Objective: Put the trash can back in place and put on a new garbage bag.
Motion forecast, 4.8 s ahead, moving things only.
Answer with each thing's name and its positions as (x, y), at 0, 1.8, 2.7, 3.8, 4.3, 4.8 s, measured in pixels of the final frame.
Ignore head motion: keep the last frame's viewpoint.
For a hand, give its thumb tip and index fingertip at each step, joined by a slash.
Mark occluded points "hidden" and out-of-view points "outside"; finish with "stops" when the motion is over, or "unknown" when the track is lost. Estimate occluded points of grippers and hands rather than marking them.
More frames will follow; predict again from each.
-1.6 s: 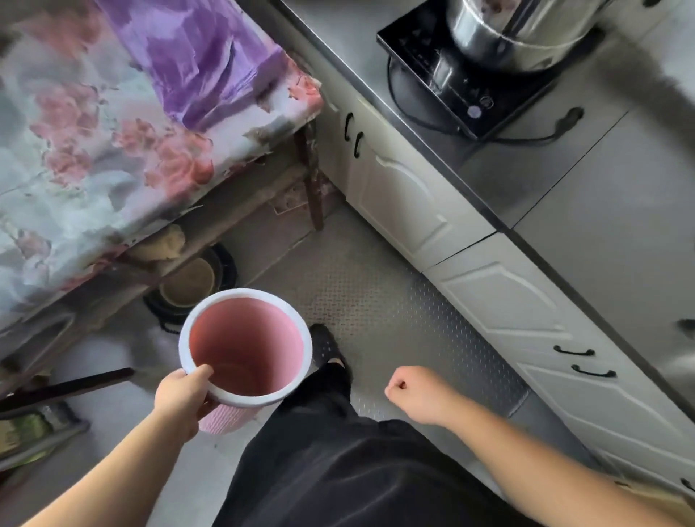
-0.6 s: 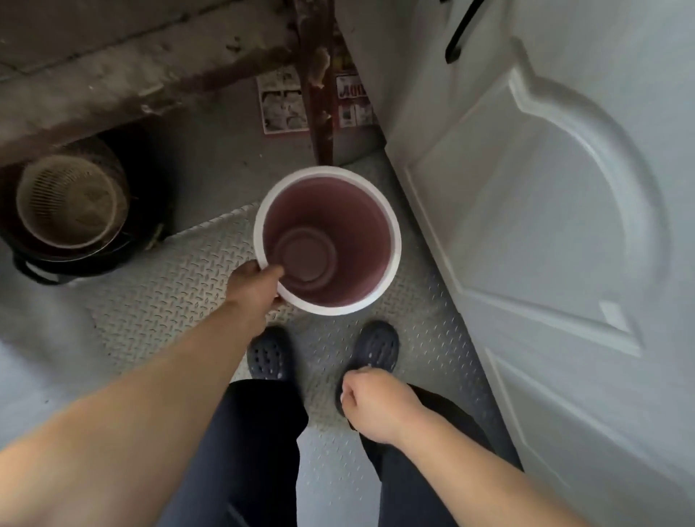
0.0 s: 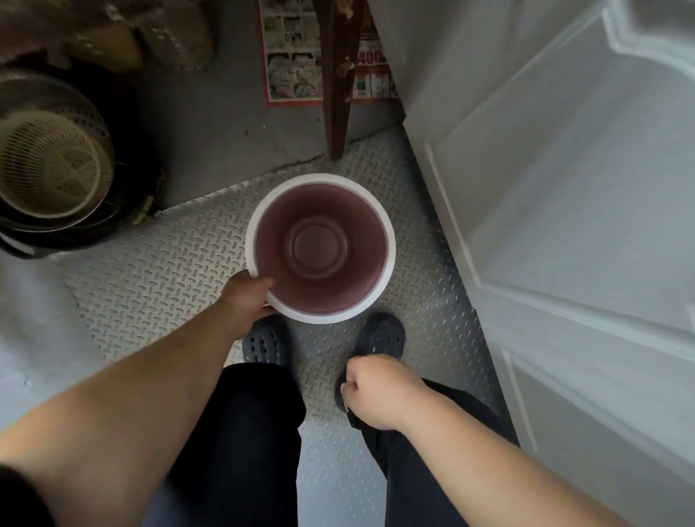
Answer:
pink trash can with white rim: (320, 248) (322, 264) (322, 264) (322, 264) (322, 264) hidden

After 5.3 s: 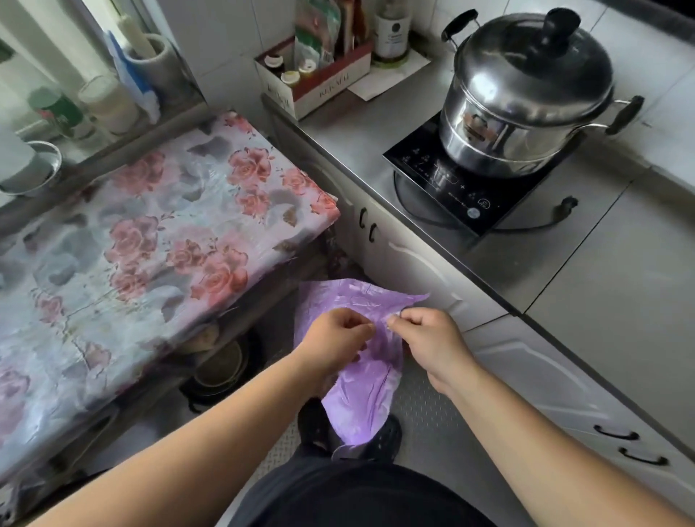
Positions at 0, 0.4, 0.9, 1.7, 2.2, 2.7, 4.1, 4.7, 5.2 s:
purple plastic garbage bag: (358, 353) (373, 342) (365, 325) (364, 319) (353, 342) (359, 345) (358, 375) (351, 365) (352, 386)
left hand: (371, 329)/(373, 334) (389, 312)/(389, 323) (344, 304)/(356, 309) (350, 327)/(355, 338) (322, 333)/(329, 339) (285, 323)/(288, 333) (319, 370)/(311, 380) (253, 369)/(263, 364) (338, 348)/(314, 370)
right hand: (388, 318)/(386, 332) (382, 324)/(381, 325) (384, 333)/(398, 337) (343, 321)/(343, 323) (388, 327)/(380, 328) (432, 327)/(430, 333) (373, 377)/(392, 365) (423, 356)/(423, 350) (366, 352)/(366, 355)

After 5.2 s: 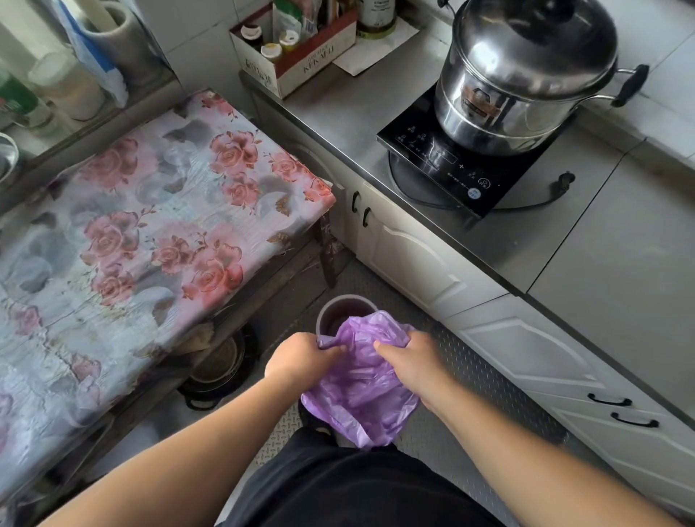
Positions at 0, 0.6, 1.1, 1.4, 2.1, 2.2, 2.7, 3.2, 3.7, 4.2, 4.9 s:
purple plastic garbage bag: (361, 378) (363, 359) (362, 346) (363, 331) (349, 327) (349, 328) (349, 330) (349, 331) stops
left hand: (346, 342)/(322, 367) (288, 339)/(289, 357) (324, 345)/(320, 355) (330, 325)/(330, 331) (322, 320)/(319, 324) (322, 328)/(317, 328) (324, 339)/(312, 341) (326, 349)/(316, 352) (328, 355)/(328, 355) (332, 359)/(330, 357) (335, 367)/(334, 365)
right hand: (376, 345)/(376, 348) (438, 347)/(436, 356) (397, 339)/(390, 363) (400, 322)/(405, 332) (379, 320)/(380, 327) (378, 326)/(379, 329) (371, 335)/(381, 335) (367, 355)/(371, 353) (372, 365)/(373, 360) stops

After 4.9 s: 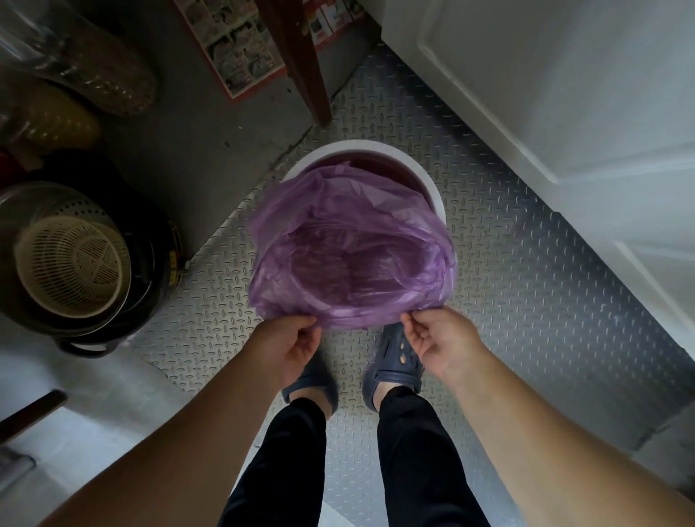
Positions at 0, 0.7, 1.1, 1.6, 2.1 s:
purple plastic garbage bag: (352, 248) (349, 241) (342, 241) (354, 233) (361, 231)
left hand: (320, 322)/(317, 314) (275, 248)/(264, 244) (280, 205)/(278, 187) (294, 172)/(301, 171) (305, 154)/(311, 147)
right hand: (406, 318)/(407, 304) (462, 251)/(466, 235) (405, 221)/(403, 194) (431, 183)/(425, 173) (433, 160)/(432, 151)

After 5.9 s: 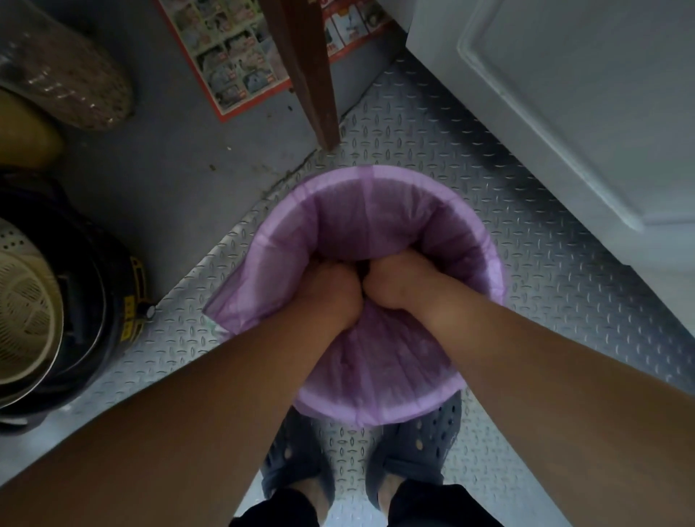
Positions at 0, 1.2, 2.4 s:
left hand: (351, 275)/(354, 265) (219, 346)/(196, 352) (267, 303)/(289, 294)
right hand: (371, 275)/(373, 273) (346, 358)/(342, 337) (460, 336)/(446, 323)

